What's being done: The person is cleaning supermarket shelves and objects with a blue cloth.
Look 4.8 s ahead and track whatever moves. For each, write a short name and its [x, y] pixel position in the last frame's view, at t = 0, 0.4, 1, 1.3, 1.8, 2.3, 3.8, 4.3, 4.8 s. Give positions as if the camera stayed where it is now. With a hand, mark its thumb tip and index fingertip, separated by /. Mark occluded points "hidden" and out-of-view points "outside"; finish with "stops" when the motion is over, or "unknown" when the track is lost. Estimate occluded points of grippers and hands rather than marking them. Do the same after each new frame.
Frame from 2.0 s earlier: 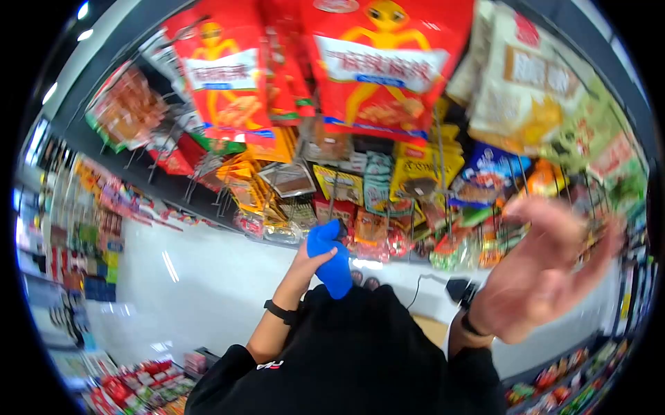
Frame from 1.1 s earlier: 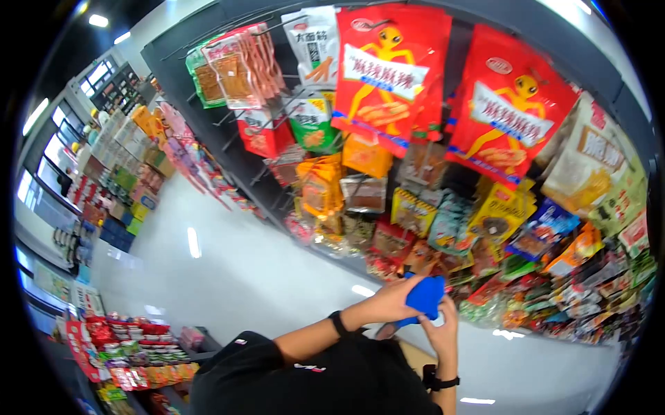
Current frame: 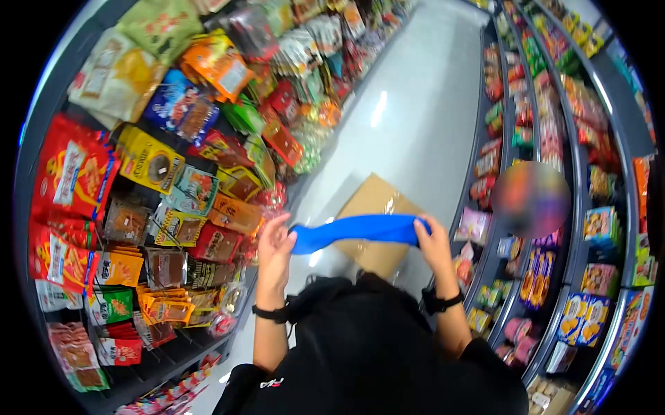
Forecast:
blue cleaning cloth: [355, 228] [386, 233] [397, 208] [413, 245] [411, 267] [426, 196] [466, 100] [490, 102] [579, 137]
left hand: [294, 241]/[288, 223] [342, 211]/[342, 207] [367, 164]/[352, 166] [391, 204]/[385, 199] [430, 218]/[418, 229] [438, 165]/[444, 167] [456, 100]/[469, 100] [484, 93]/[489, 97] [572, 117]/[581, 124]
right hand: [411, 229]/[411, 226] [432, 228]/[435, 226] [427, 242]/[432, 248] [427, 279]/[429, 290] [410, 301]/[413, 306] [414, 233]/[418, 235] [478, 92]/[479, 93] [494, 107]/[499, 110] [580, 165]/[591, 162]

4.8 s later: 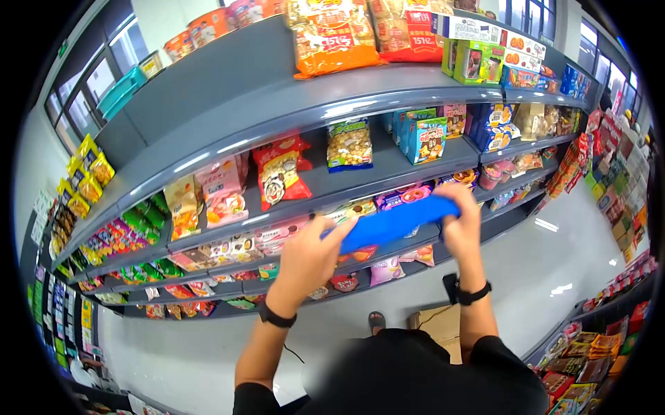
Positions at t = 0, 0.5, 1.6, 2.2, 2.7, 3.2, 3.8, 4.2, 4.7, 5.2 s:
blue cleaning cloth: [393, 223] [367, 93] [154, 170] [110, 198] [91, 218] [84, 227] [80, 227] [70, 240] [64, 248] [62, 250]
left hand: [335, 243]/[354, 221] [354, 100]/[360, 78] [162, 182]/[149, 170] [120, 210]/[111, 200] [97, 226]/[90, 217] [89, 234]/[81, 226] [82, 239]/[76, 235] [74, 247]/[68, 243] [67, 254]/[62, 249] [66, 257]/[61, 251]
right hand: [449, 213]/[438, 191] [396, 85]/[397, 68] [165, 168]/[165, 154] [115, 207]/[112, 192] [95, 226]/[91, 215] [88, 230]/[84, 222] [85, 225]/[84, 218] [72, 242]/[71, 236] [66, 250]/[64, 244] [65, 253]/[62, 248]

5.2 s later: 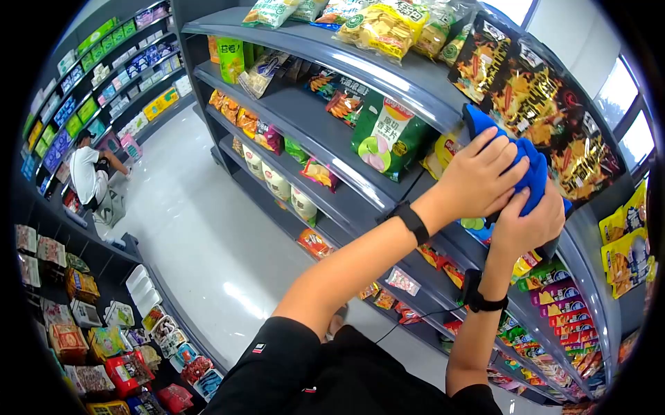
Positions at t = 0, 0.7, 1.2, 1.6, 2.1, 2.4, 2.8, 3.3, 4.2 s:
blue cleaning cloth: [528, 164] [470, 110] [364, 69] [276, 42] [228, 33] [206, 32] [189, 31] [179, 32] [172, 23]
left hand: [512, 190]/[525, 159] [452, 124]/[461, 114] [351, 84]/[350, 73] [265, 59]/[267, 45] [223, 49]/[222, 36] [203, 44]/[198, 36] [186, 41]/[184, 33] [174, 41]/[173, 34] [168, 24]/[173, 18]
right hand: [526, 187]/[545, 172] [463, 137]/[484, 123] [357, 97]/[368, 76] [276, 63]/[276, 42] [226, 53]/[227, 35] [197, 47]/[202, 34] [179, 45]/[185, 33] [182, 37]/[180, 31] [171, 26]/[173, 20]

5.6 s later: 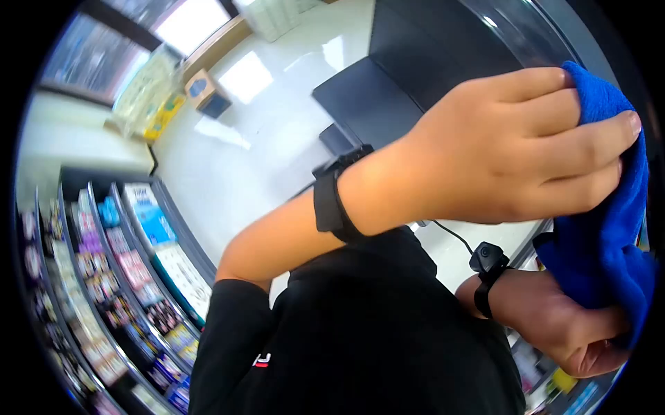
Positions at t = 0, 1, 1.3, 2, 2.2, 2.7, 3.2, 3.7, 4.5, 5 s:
blue cleaning cloth: [608, 223] [431, 82] outside outside [534, 20] [601, 163] [600, 135] [610, 157] [587, 154] [539, 295]
left hand: [582, 159]/[602, 162] [341, 54]/[372, 17] outside outside [506, 25]/outside [569, 149]/[621, 130] [530, 4]/outside [546, 7]/[563, 0] [513, 29]/outside [486, 277]/[505, 294]

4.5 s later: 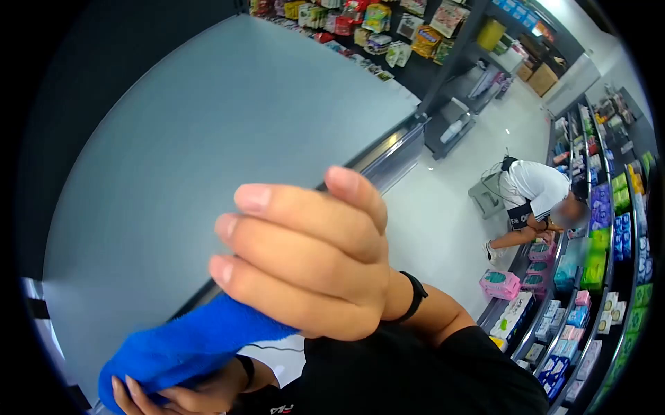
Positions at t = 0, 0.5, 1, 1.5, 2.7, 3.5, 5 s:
blue cleaning cloth: [197, 340] [384, 201] [446, 167] [427, 120] [333, 42] [276, 53] [215, 66]
left hand: [160, 389]/[119, 369] [366, 255]/[382, 241] [428, 158]/[424, 144] [403, 109]/[402, 104] [347, 139]/[351, 148] [302, 134]/[301, 143] [229, 74]/[215, 73]
right hand: [244, 270]/[237, 256] [429, 182]/[430, 159] [466, 176]/[462, 166] [440, 120]/[438, 120] [333, 34]/[330, 37] [279, 46]/[274, 49] [224, 56]/[210, 53]

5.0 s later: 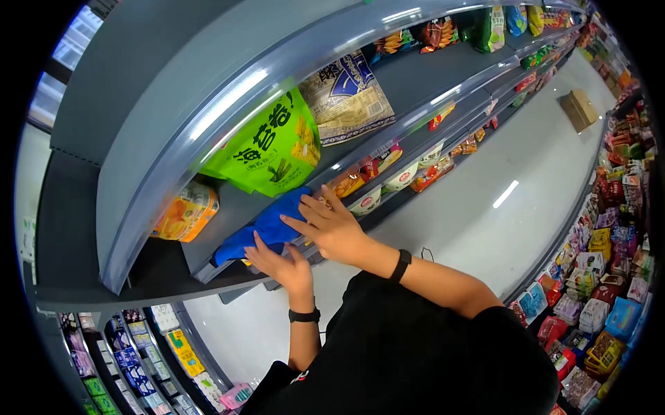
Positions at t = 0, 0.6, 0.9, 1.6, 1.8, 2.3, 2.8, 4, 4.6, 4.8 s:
blue cleaning cloth: [266, 228] [342, 178] [398, 138] [474, 83] [487, 76] [519, 57] [532, 48] [558, 40] [566, 33] [567, 32]
left hand: [287, 243]/[254, 231] [359, 214]/[333, 184] [414, 181]/[396, 145] [479, 120]/[473, 87] [493, 114]/[488, 81] [527, 90]/[522, 63] [542, 76]/[538, 53] [564, 58]/[561, 45] [574, 46]/[569, 38] [574, 44]/[570, 37]
right hand: [314, 231]/[285, 214] [374, 184]/[363, 154] [429, 144]/[422, 115] [490, 91]/[492, 70] [500, 83]/[502, 65] [525, 64]/[528, 50] [543, 56]/[539, 44] [563, 51]/[560, 38] [570, 39]/[567, 31] [570, 37]/[569, 30]

